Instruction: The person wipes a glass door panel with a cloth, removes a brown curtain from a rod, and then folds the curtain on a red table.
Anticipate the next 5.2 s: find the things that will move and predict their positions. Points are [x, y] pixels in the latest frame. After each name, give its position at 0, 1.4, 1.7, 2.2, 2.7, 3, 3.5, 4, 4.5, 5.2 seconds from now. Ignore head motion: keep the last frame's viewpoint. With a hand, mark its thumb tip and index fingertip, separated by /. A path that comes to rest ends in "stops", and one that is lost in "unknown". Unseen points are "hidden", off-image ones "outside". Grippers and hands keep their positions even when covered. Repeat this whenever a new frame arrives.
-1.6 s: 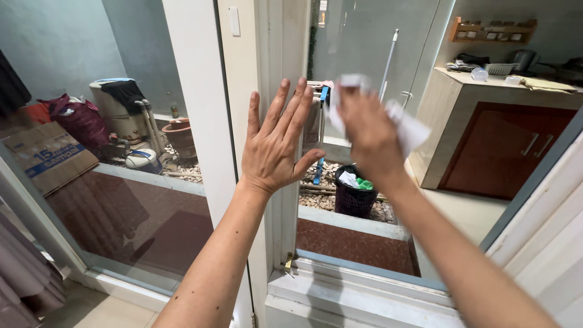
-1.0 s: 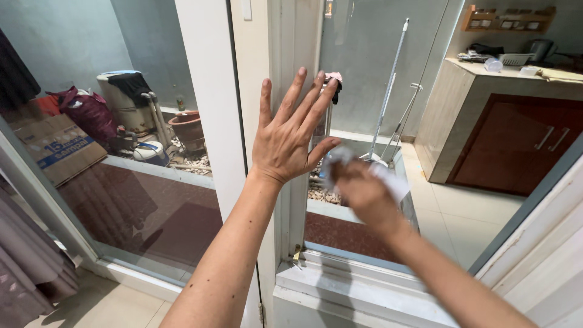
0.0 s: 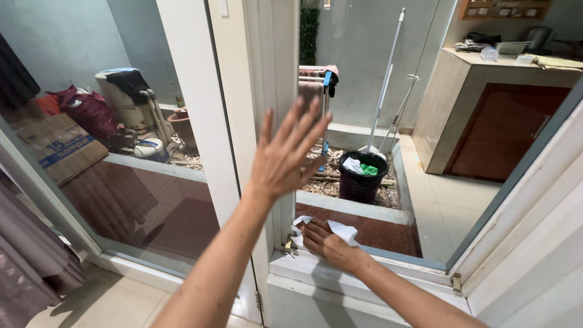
white wiping tissue: [328, 232] [376, 262] [429, 281] [409, 280] [404, 276] [408, 249] [476, 185] [547, 120] [462, 210] [458, 164]
left hand: [331, 157]/[330, 115] [332, 190]/[328, 145] [333, 193]/[330, 148] [413, 289]/[385, 229] [396, 279]/[400, 256] [403, 283]/[410, 255] [343, 148]/[347, 96] [344, 146]/[353, 92] [345, 151]/[347, 95] [342, 149]/[347, 93]
right hand: [319, 242]/[303, 233] [356, 269]/[343, 258] [409, 282]/[394, 268] [411, 269]/[411, 241] [428, 271]/[408, 248] [419, 249]/[423, 231] outside/[582, 60] [534, 147]/[520, 113] [463, 226]/[438, 209] [438, 164]/[422, 152]

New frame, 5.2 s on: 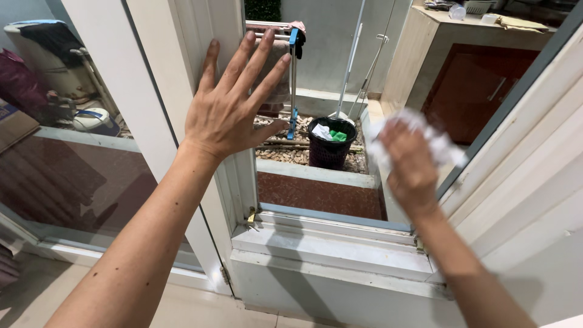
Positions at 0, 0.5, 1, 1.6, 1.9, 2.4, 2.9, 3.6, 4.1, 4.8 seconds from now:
white wiping tissue: [416, 143] [374, 219] [357, 204] [336, 186] [345, 130] [359, 91] [328, 199] outside [306, 176] [368, 237]
left hand: [290, 128]/[290, 59] [293, 123]/[295, 59] [293, 128]/[271, 47] [295, 134]/[277, 54] [295, 135]/[269, 44] [292, 142]/[275, 47] [277, 176]/[295, 135] [277, 189]/[276, 128] [275, 197]/[293, 153] [267, 191]/[290, 147]
right hand: [396, 142]/[379, 130] [356, 229]/[341, 216] [384, 22]/[376, 23] [326, 193]/[304, 184] [329, 143]/[313, 128] [340, 101]/[312, 82] [323, 210]/[298, 199] outside [276, 191]/[268, 177] [357, 249]/[337, 227]

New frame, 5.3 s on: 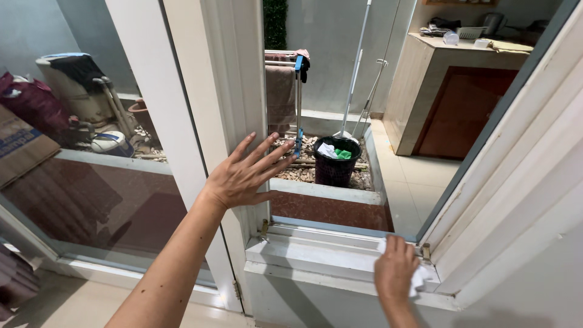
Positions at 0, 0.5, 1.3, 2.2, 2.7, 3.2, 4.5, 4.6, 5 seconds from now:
white wiping tissue: [407, 267] [309, 249] [381, 254] [425, 218] [464, 161] [418, 192] outside outside outside
left hand: [274, 200]/[295, 159] [272, 199]/[295, 158] [276, 200]/[293, 157] [274, 193]/[289, 153] [276, 192]/[292, 150] [287, 181]/[305, 137] outside outside outside
right hand: [395, 258]/[389, 237] [291, 241]/[294, 227] [365, 253]/[361, 236] [426, 223]/[431, 217] [468, 165]/[480, 152] [417, 179]/[428, 181] outside outside outside

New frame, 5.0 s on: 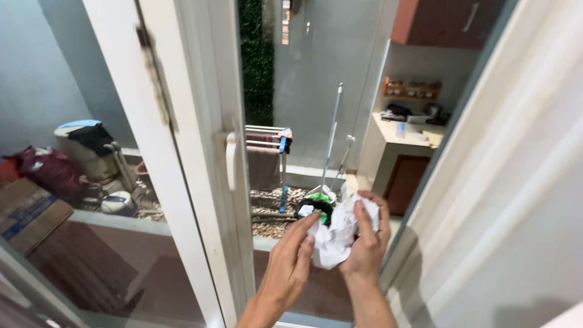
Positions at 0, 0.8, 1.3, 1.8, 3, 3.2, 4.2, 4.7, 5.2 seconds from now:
white wiping tissue: [341, 230] [368, 267] [463, 306] hidden outside [581, 212] [466, 172] [406, 183] [381, 202]
left hand: [310, 238]/[316, 215] [375, 278]/[376, 248] [449, 252]/[438, 253] outside outside outside [453, 158]/[435, 170] [399, 166]/[397, 179] [369, 182]/[367, 195]
right hand: [358, 205]/[360, 196] [405, 280]/[381, 265] [494, 311]/[484, 289] outside outside outside [467, 150]/[472, 167] [399, 168]/[404, 178] [373, 196]/[372, 204]

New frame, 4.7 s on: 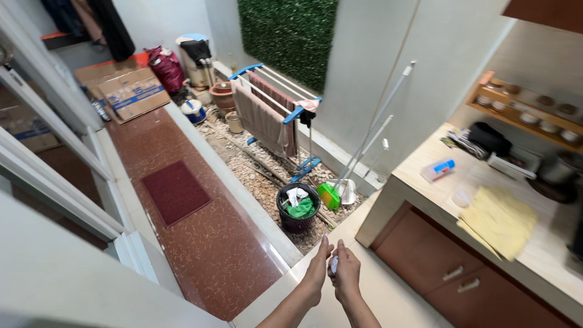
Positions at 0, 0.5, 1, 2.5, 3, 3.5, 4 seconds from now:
white wiping tissue: [334, 265] [330, 256] [306, 181] [260, 212] hidden hidden hidden
left hand: [325, 239]/[333, 251] [294, 226]/[298, 237] [288, 210]/[287, 223] outside outside outside outside
right hand: [341, 242]/[334, 258] [334, 243]/[325, 250] [326, 184]/[323, 194] outside outside outside outside

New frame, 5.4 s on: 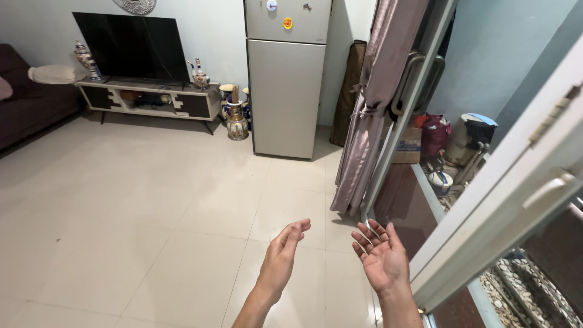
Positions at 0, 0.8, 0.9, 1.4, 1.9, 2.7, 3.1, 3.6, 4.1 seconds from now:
left hand: [297, 225]/[310, 225] [270, 116]/[285, 126] [272, 110]/[286, 121] [286, 77]/[297, 86] [302, 50]/[312, 57] [340, 38]/[348, 45] [366, 29]/[372, 34] [382, 2]/[389, 7] outside/[412, 2]
right hand: [392, 226]/[372, 224] [361, 148]/[347, 147] [360, 143]/[346, 142] [366, 110]/[356, 110] [368, 72]/[359, 73] [376, 49]/[370, 51] [402, 31]/[395, 33] [441, 0]/[434, 2] outside

